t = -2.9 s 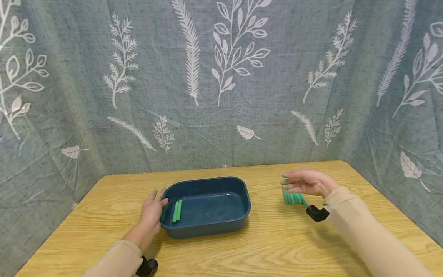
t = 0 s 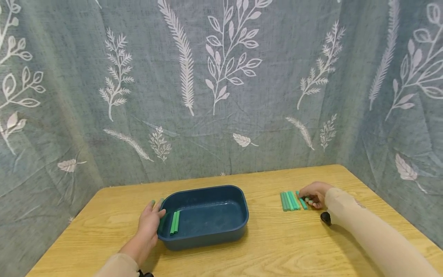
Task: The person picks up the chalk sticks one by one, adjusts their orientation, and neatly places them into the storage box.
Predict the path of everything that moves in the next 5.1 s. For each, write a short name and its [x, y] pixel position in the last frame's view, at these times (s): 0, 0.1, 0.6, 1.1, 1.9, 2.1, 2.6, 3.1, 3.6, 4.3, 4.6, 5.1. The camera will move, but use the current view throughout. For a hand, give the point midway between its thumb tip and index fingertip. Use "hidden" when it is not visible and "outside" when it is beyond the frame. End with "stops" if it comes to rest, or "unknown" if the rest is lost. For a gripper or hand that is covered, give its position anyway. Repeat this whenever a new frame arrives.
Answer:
teal green chalk stick: [302, 201] [302, 201] [301, 191] [297, 187] [283, 185] [278, 184] [259, 185] [240, 186] [226, 187] [216, 185] [205, 193] [194, 204]
right hand: [289, 194] [289, 194] [292, 186] [284, 184] [272, 179] [265, 180] [248, 181] [230, 181] [216, 182] [208, 179] [197, 188] [186, 201]

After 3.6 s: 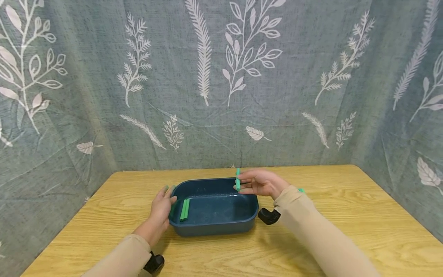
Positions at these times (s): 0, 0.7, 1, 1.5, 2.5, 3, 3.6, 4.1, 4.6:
teal green chalk stick: [238, 179] [227, 177] [216, 184] [205, 194] [194, 205] [190, 208] stops
right hand: [228, 174] [219, 171] [208, 179] [197, 191] [187, 202] [189, 198] [207, 183] [222, 180] [234, 177]

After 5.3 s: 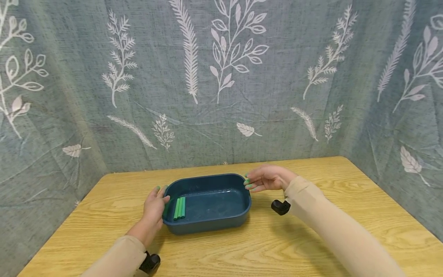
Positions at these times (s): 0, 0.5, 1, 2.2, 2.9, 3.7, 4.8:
light green chalk stick: [297, 192] [297, 192] [297, 192] [297, 192] [297, 192] [301, 192] [303, 180]
right hand: [237, 175] [250, 175] [269, 173] [288, 179] [284, 187] [285, 187] [288, 176]

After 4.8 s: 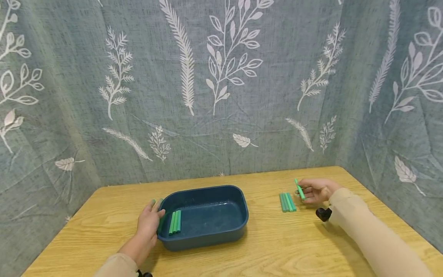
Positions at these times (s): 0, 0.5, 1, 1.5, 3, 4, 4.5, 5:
light green chalk stick: [300, 189] [302, 191] [296, 188] [296, 190] [285, 191] [277, 192] [267, 192] [254, 183]
right hand: [285, 185] [287, 185] [284, 184] [282, 184] [271, 185] [267, 185] [256, 184] [244, 178]

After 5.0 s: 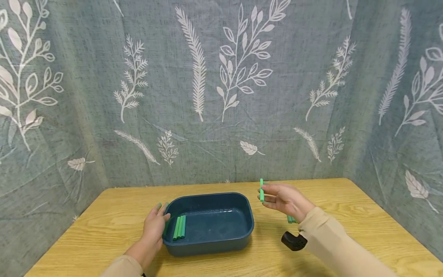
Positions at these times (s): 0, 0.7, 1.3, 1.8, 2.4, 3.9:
light green chalk stick: [262, 190] [245, 187] [228, 194] [221, 197] [204, 206] [184, 226]
right hand: [251, 184] [234, 181] [216, 187] [210, 191] [195, 201] [191, 205]

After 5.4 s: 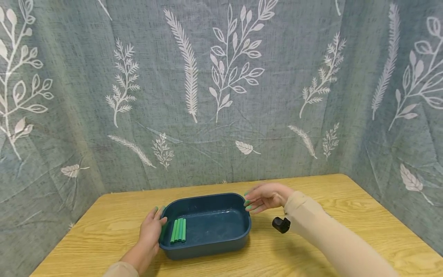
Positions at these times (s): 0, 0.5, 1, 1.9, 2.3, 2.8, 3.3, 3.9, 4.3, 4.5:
right hand: [237, 194] [248, 193] [262, 190] [280, 195] [285, 195] [285, 198] [282, 201] [285, 202] stops

